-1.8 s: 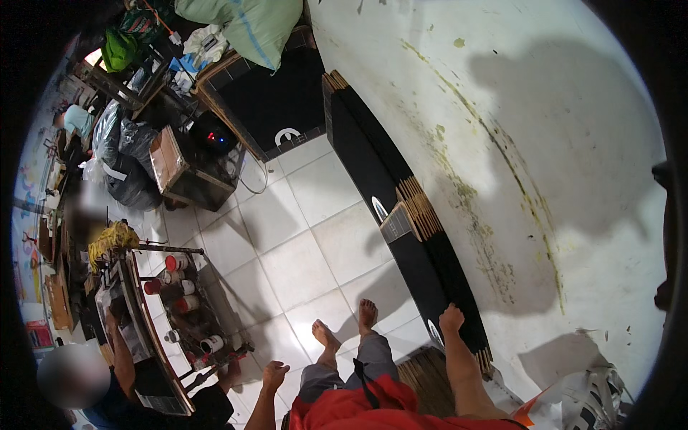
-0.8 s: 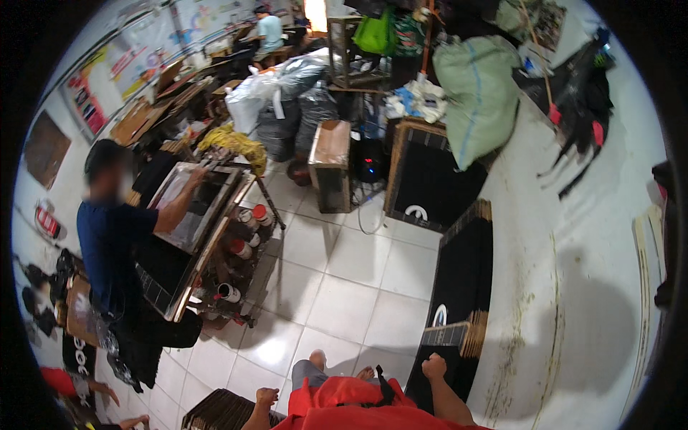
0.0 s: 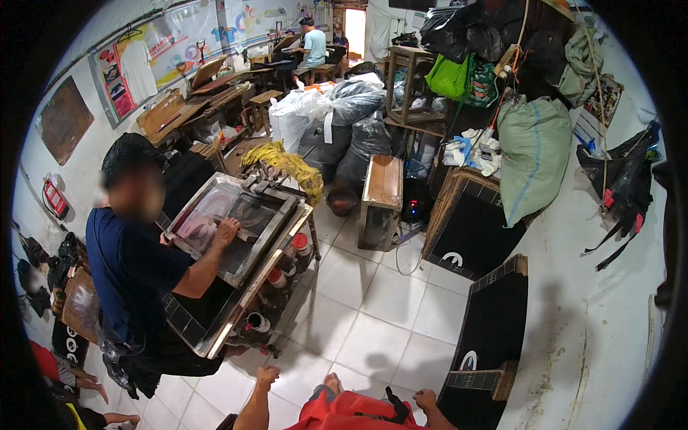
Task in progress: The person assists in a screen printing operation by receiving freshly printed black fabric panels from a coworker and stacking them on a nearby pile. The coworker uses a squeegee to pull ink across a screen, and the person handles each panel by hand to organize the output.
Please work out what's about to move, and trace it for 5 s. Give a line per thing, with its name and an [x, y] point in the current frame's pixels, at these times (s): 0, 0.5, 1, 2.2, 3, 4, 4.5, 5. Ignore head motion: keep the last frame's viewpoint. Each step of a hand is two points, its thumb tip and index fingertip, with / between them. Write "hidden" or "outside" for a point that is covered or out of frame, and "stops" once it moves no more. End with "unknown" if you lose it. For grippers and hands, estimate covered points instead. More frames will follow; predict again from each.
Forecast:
board with printed black fabric panel: [204, 301] [204, 301] [204, 301] [213, 255] [314, 304] [501, 284] [492, 335] [477, 342]
left hand: [277, 370]/[278, 369] [260, 372]/[261, 374] [276, 374]/[277, 375] [190, 349]/[191, 350] [228, 343]/[224, 347] [506, 215]/[486, 206] [522, 346]/[525, 331] [425, 334]/[424, 323]
right hand: [412, 397]/[416, 395] [406, 392]/[409, 391] [412, 397]/[412, 397] [271, 313]/[276, 311] [369, 357]/[370, 345] [439, 411]/[435, 406] [514, 377]/[522, 368] [491, 357]/[495, 356]

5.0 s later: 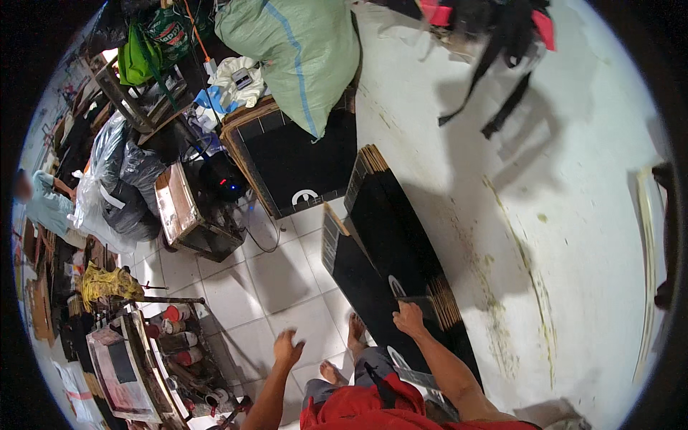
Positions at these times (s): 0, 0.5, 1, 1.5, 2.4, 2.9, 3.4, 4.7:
board with printed black fabric panel: [371, 301] [380, 258] [377, 237] [377, 234] [379, 241] stops
left hand: [304, 344]/[295, 333] [312, 379]/[304, 379] [300, 386]/[293, 388] [301, 377]/[293, 378] [326, 380]/[320, 378] [336, 391]/[335, 388] [294, 403]/[294, 404] [310, 373]/[311, 376]
right hand: [396, 313]/[402, 306] [399, 266]/[404, 260] [393, 246]/[398, 241] [395, 247]/[401, 242] [399, 291]/[406, 286] [406, 382]/[411, 381] [393, 344]/[396, 345] [410, 260]/[416, 250]

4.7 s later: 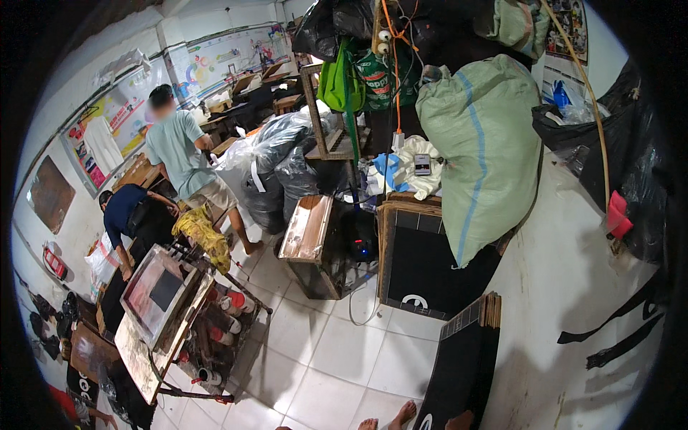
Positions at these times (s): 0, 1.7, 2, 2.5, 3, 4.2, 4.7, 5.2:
left hand: outside outside [293, 429]/outside outside outside outside outside outside
right hand: [457, 416]/[468, 411] [453, 422]/[460, 422] outside outside outside outside outside outside

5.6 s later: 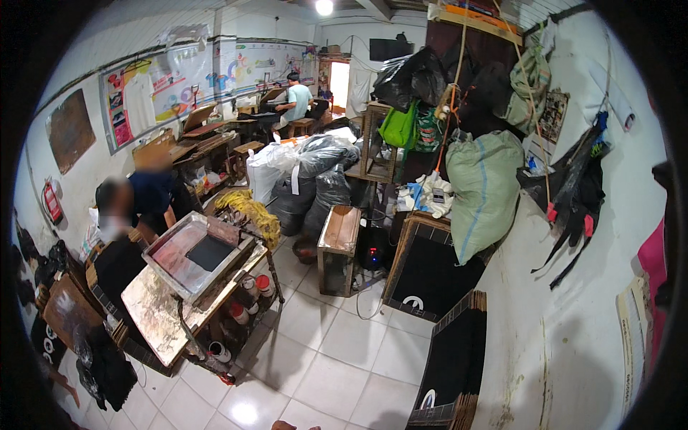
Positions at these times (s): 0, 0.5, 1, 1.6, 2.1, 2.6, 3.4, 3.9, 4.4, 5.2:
left hand: [290, 427]/[293, 428] [289, 427]/[291, 429] outside outside outside outside outside outside [332, 409]/[327, 405] outside
right hand: outside outside [411, 427]/[414, 425] [401, 428]/[402, 427] [394, 426]/[394, 423] outside outside outside outside/[414, 428] outside

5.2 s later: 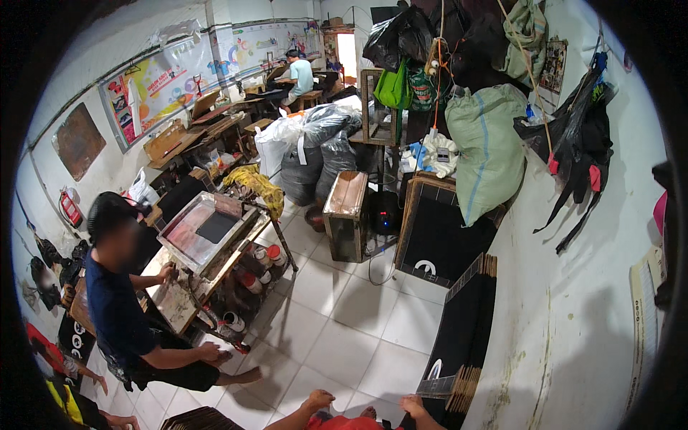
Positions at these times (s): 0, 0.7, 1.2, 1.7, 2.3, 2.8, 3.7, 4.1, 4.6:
left hand: [335, 397]/[333, 400] [299, 387]/[301, 387] [324, 358]/[324, 360] [322, 375]/[321, 375] [321, 386]/[320, 388] [325, 405]/[326, 403] [326, 404]/[330, 401] [325, 407]/[327, 402] [334, 404]/[330, 403]
right hand: [402, 401]/[400, 402] outside outside outside outside [409, 423]/[407, 425] [402, 421]/[402, 422] [402, 413]/[402, 413] [402, 419]/[401, 419]

